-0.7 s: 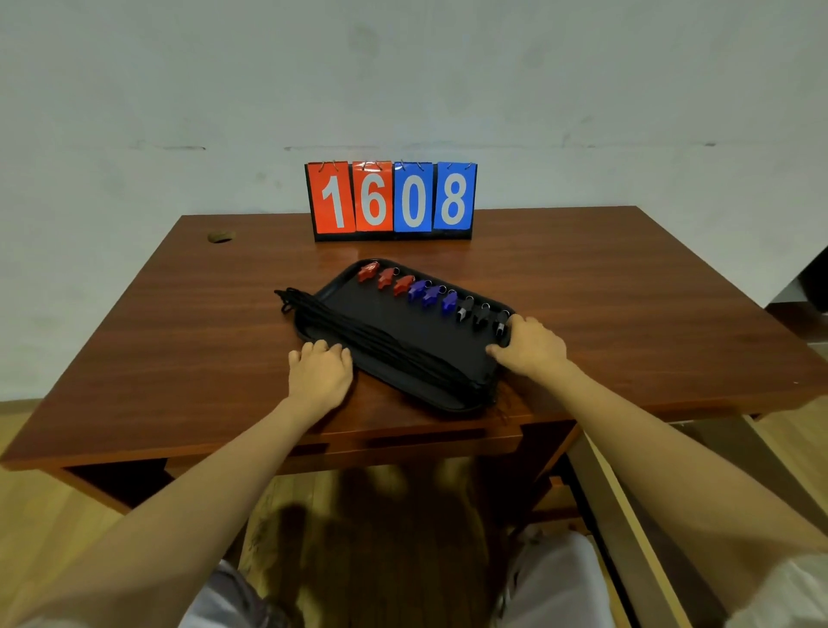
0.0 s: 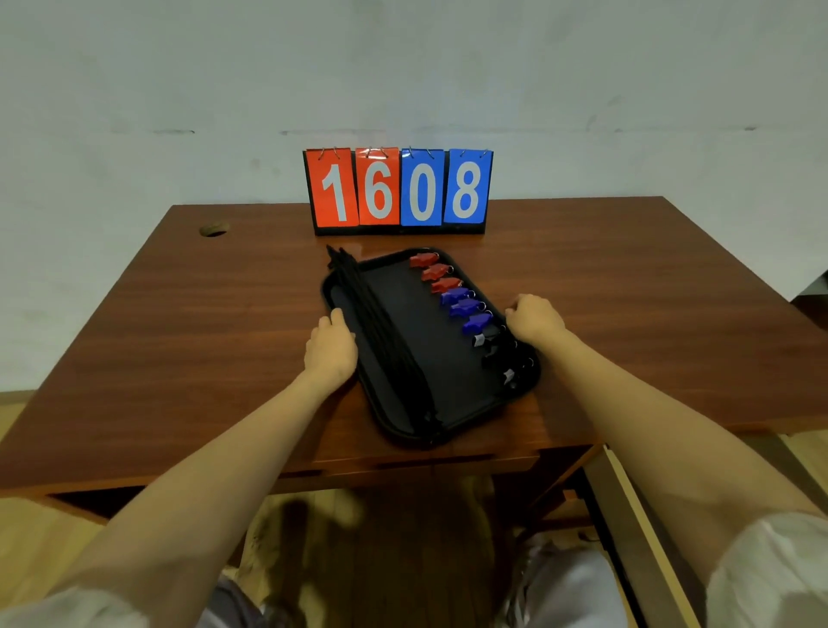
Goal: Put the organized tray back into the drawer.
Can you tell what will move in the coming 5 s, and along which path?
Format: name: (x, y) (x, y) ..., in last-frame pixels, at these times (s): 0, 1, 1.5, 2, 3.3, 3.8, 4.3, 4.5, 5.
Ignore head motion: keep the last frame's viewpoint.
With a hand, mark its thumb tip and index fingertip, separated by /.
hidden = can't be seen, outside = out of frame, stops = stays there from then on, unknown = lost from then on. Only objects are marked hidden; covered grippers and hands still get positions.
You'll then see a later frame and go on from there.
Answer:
black tray with whistles and lanyards: (427, 342) (485, 386) (656, 494) outside (797, 617) (771, 561) (731, 552) (723, 556) (704, 551)
left hand: (349, 332)/(339, 313) (395, 376)/(397, 367) (548, 454)/(555, 445) (779, 614)/(755, 598) (729, 590)/(684, 554) (701, 537)/(676, 530) (684, 541)/(676, 532) (690, 557)/(686, 546) (680, 568)/(670, 548)
right hand: (510, 310)/(512, 317) (567, 358)/(558, 354) (782, 485)/(748, 470) outside outside unknown

